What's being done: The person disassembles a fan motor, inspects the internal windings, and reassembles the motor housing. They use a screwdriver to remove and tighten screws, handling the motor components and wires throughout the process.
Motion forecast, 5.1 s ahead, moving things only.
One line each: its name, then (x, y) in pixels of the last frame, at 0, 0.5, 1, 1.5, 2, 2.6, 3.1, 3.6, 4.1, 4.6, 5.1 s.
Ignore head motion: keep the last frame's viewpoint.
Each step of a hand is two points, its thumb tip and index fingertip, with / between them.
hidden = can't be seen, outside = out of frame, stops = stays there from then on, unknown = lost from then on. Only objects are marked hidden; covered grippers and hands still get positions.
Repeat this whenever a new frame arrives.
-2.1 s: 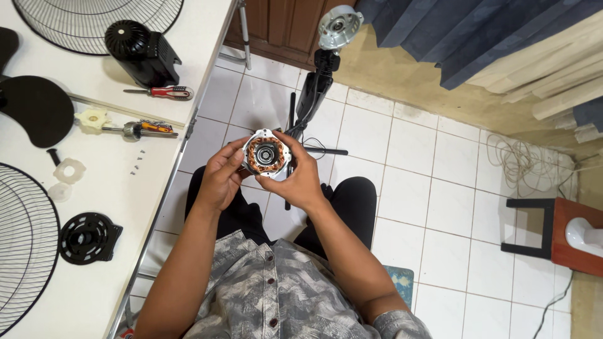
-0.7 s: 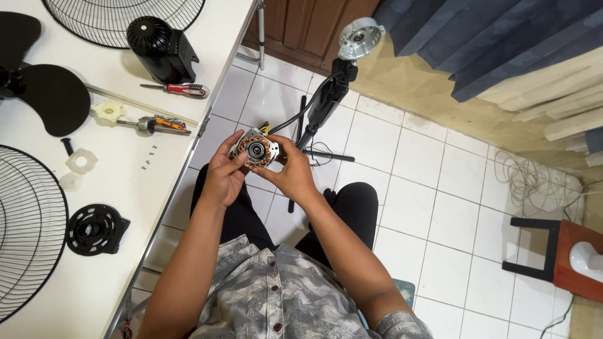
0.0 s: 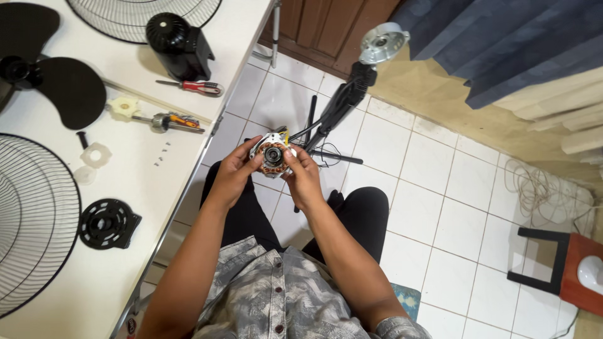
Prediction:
fan motor stator with copper windings in silver housing: (272, 155) (273, 144) (274, 137) (272, 138) (273, 140) (310, 157) (311, 169) (307, 170) stops
metal rotor with shaft: (161, 122) (161, 122) (162, 118) (164, 122) (174, 122) (301, 145) (323, 160) (319, 155) (313, 155) (319, 165) (316, 160)
left hand: (261, 158)/(261, 140) (188, 141)/(179, 130) (177, 142)/(167, 114) (179, 136)/(170, 118) (193, 135)/(182, 113) (294, 152)/(296, 127) (313, 163)/(312, 143) (312, 157)/(305, 136) (305, 158)/(302, 141) (310, 169)/(313, 152) (305, 162)/(309, 148)
right hand: (289, 152)/(283, 146) (293, 139)/(282, 133) (295, 132)/(283, 126) (292, 133)/(280, 129) (295, 136)/(282, 132) (328, 154)/(318, 150) (327, 160)/(321, 156) (323, 161)/(318, 157) (324, 161)/(317, 158) (319, 162)/(316, 156) (328, 164)/(330, 152)

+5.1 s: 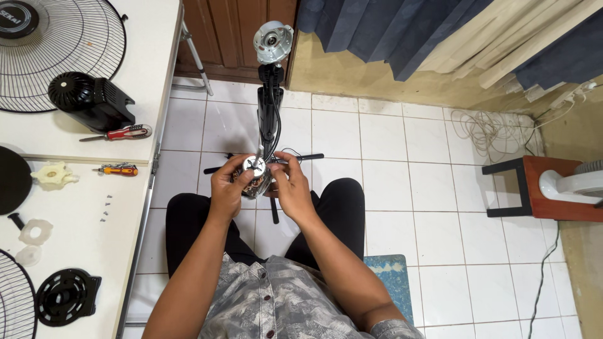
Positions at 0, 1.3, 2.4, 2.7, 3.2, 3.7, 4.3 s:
metal rotor with shaft: (254, 167) (279, 163) (279, 179) (274, 178) (270, 178) (262, 178) (255, 175)
left hand: (253, 172)/(254, 158) (260, 185)/(260, 162) (244, 165)/(253, 152) (248, 166)/(255, 153) (246, 168)/(255, 159) (242, 164)/(256, 159) (240, 161)/(250, 156)
right hand: (274, 166)/(274, 155) (292, 155)/(283, 155) (281, 180)/(280, 173) (275, 179)/(275, 174) (270, 178)/(270, 173) (256, 181)/(259, 173) (256, 188)/(261, 162)

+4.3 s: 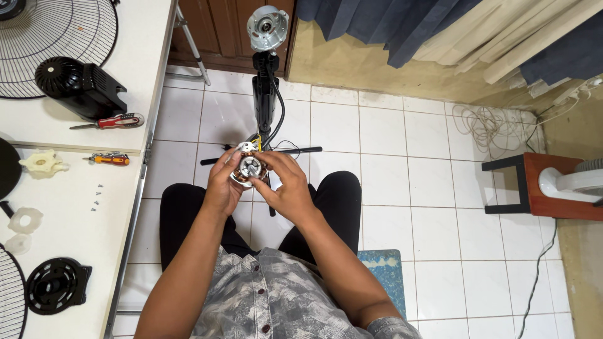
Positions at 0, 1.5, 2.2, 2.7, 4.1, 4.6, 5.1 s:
fan motor stator with copper windings in silver housing: (248, 167) (249, 155) (259, 141) (269, 131) (261, 134) (252, 136) (252, 131)
metal rotor with shaft: (250, 168) (255, 154) (266, 142) (276, 134) (270, 136) (265, 139) (262, 137)
left hand: (235, 153)/(246, 148) (237, 144)/(251, 140) (246, 140)/(254, 121) (253, 129)/(263, 108) (247, 128)/(256, 114) (244, 134)/(245, 115) (255, 140)/(246, 118)
right hand: (250, 181)/(256, 155) (259, 158)/(260, 150) (270, 150)/(274, 142) (293, 138)/(295, 135) (287, 148)/(291, 139) (291, 154)/(295, 144) (284, 157)/(291, 152)

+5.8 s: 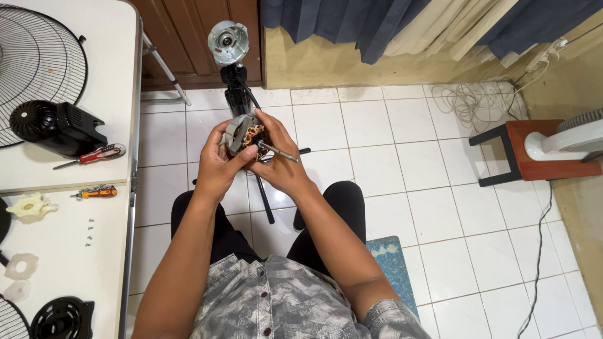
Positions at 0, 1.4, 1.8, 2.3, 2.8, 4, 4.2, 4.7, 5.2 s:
fan motor stator with copper windings in silver housing: (245, 137) (247, 131) (251, 129) (245, 113) (231, 96) (234, 84) (231, 85) (223, 87) (211, 88)
metal rotor with shaft: (257, 142) (253, 124) (254, 123) (247, 112) (232, 101) (236, 91) (235, 91) (224, 93) (208, 96)
left hand: (252, 148)/(241, 122) (223, 128)/(239, 121) (241, 149)/(224, 108) (236, 115)/(233, 91) (220, 89)/(216, 69) (210, 87)/(223, 74) (211, 87)/(218, 73) (198, 92)/(211, 83) (181, 94)/(201, 86)
right hand: (242, 160)/(259, 109) (237, 159)/(252, 103) (255, 157)/(247, 108) (256, 120)/(249, 102) (243, 118)/(250, 72) (249, 101)/(256, 72) (245, 108)/(253, 71) (233, 145)/(249, 113) (254, 133)/(247, 112)

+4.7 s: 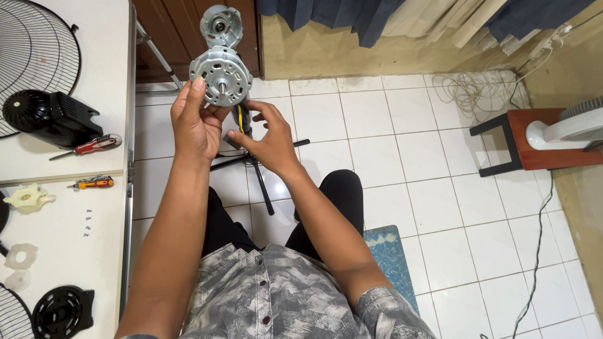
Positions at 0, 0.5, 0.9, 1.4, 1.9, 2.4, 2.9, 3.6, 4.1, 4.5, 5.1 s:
fan motor stator with copper windings in silver housing: (220, 77) (209, 79) (211, 81) (224, 83) (230, 89) (234, 92) (234, 90) (226, 82) (230, 82) (230, 82) (237, 89)
metal rotor with shaft: (222, 84) (207, 87) (212, 88) (227, 89) (233, 97) (236, 99) (235, 96) (227, 88) (231, 89) (231, 89) (239, 96)
left hand: (196, 82)/(209, 74) (179, 85)/(200, 77) (184, 88)/(202, 77) (199, 85)/(205, 78) (203, 88)/(211, 82) (201, 86)/(216, 80) (197, 86)/(216, 75) (191, 74)/(211, 71) (194, 72)/(215, 70) (194, 71)/(215, 70) (203, 79)/(220, 78)
right hand: (232, 136)/(248, 104) (253, 124)/(245, 103) (244, 126)/(247, 85) (232, 120)/(252, 76) (229, 120)/(254, 83) (230, 122)/(254, 89) (230, 120)/(254, 81) (241, 114)/(253, 78) (241, 113)/(255, 80) (240, 113)/(255, 81) (228, 117)/(260, 70)

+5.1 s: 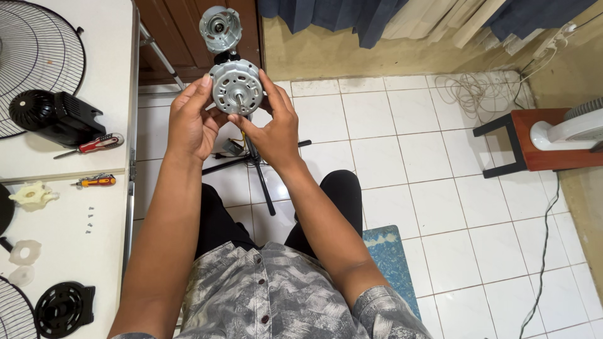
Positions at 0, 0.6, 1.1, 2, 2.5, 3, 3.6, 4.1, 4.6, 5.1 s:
fan motor stator with copper windings in silver housing: (236, 88) (241, 94) (244, 96) (251, 102) (250, 101) (248, 101) (241, 90) (259, 98) (272, 96) (272, 101)
metal rotor with shaft: (238, 94) (243, 99) (246, 102) (252, 106) (250, 104) (248, 101) (245, 94) (259, 98) (271, 95) (271, 99)
silver motor end cover on black fan stand: (220, 28) (220, 28) (220, 28) (220, 28) (220, 28) (220, 28) (220, 28) (220, 28) (220, 33) (220, 45)
left hand: (202, 78)/(220, 77) (208, 86)/(221, 84) (213, 88)/(224, 85) (223, 94)/(233, 85) (222, 98)/(228, 88) (221, 108)/(224, 93) (207, 83)/(216, 92) (210, 69)/(214, 73) (203, 22)/(214, 22) (202, 37)/(217, 38)
right hand: (227, 116)/(259, 68) (225, 120)/(261, 67) (224, 124)/(264, 68) (234, 125)/(274, 71) (234, 124)/(269, 75) (222, 125)/(266, 71) (217, 111)/(259, 62) (237, 116)/(270, 76) (249, 113)/(282, 76) (249, 117)/(282, 79)

